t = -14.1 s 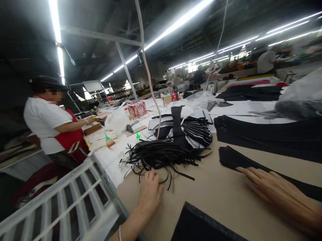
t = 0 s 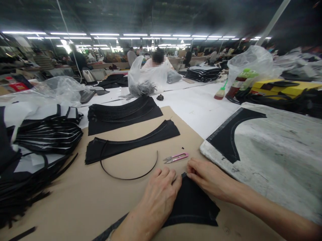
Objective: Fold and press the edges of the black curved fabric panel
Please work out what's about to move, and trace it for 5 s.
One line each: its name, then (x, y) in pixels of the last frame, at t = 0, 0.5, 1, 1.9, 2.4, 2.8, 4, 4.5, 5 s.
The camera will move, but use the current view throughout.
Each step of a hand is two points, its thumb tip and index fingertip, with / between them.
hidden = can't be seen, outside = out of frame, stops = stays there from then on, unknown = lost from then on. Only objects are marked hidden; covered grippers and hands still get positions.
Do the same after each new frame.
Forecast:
black curved fabric panel: (177, 204) (178, 204) (179, 202) (187, 201) (189, 202) (191, 203) (191, 203) (144, 223) outside
left hand: (176, 184)/(182, 178) (175, 185)/(182, 177) (174, 186)/(182, 177) (181, 197)/(186, 184) (183, 197)/(190, 181) (181, 195)/(190, 182) (181, 195)/(184, 180) outside/(141, 217) outside
right hand: (192, 174)/(193, 177) (194, 173)/(193, 177) (194, 168)/(193, 170) (191, 178)/(192, 177) (191, 171)/(192, 176) (190, 170)/(193, 176) (192, 175)/(184, 179) unknown

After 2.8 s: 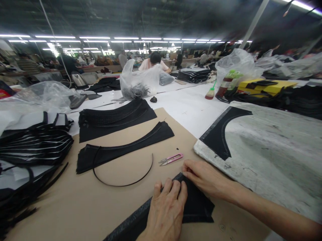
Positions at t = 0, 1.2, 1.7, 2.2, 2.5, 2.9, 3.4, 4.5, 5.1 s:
black curved fabric panel: (187, 204) (187, 204) (140, 230) outside outside outside outside outside outside
left hand: (177, 197)/(185, 183) (177, 196)/(180, 181) outside/(137, 224) outside outside outside outside unknown
right hand: (185, 170)/(188, 176) (186, 175)/(179, 180) unknown

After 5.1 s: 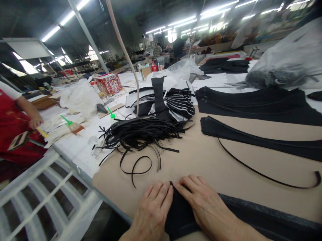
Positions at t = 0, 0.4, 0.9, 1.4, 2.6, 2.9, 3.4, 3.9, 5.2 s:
black curved fabric panel: (231, 211) (230, 209) (246, 213) (261, 219) (266, 224) (263, 223) (268, 224) (263, 224) (274, 230)
left hand: (165, 203)/(173, 188) (166, 204)/(173, 188) (161, 201)/(174, 188) (177, 188)/(189, 191) (180, 199)/(197, 191) (196, 197)/(207, 193) (200, 199)/(216, 204) (205, 207)/(216, 201) (218, 214)/(242, 208)
right hand: (191, 196)/(173, 187) (190, 195)/(172, 186) (192, 192)/(180, 183) (197, 192)/(191, 192) (220, 200)/(214, 205) (218, 200)/(212, 198) (229, 205)/(225, 204) (242, 210)/(235, 215) (302, 230)/(288, 234)

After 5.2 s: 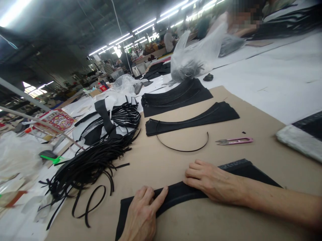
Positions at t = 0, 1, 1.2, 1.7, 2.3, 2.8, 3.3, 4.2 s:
black curved fabric panel: (184, 191) (188, 190) (189, 192) (187, 193) (186, 193) (187, 193) (189, 192) (195, 190)
left hand: (154, 203)/(167, 187) (178, 180)/(184, 186) (178, 179)/(183, 186) (177, 179)/(182, 185) (175, 187)/(180, 187) (171, 189)/(181, 189) (173, 198)/(183, 187) (176, 201)/(185, 183)
right hand: (193, 181)/(190, 188) (196, 180)/(191, 181) (194, 182)/(195, 187) (190, 185)/(190, 189) (193, 189)/(190, 191) (188, 185)/(187, 185) (195, 182)/(196, 189) (205, 178)/(202, 181)

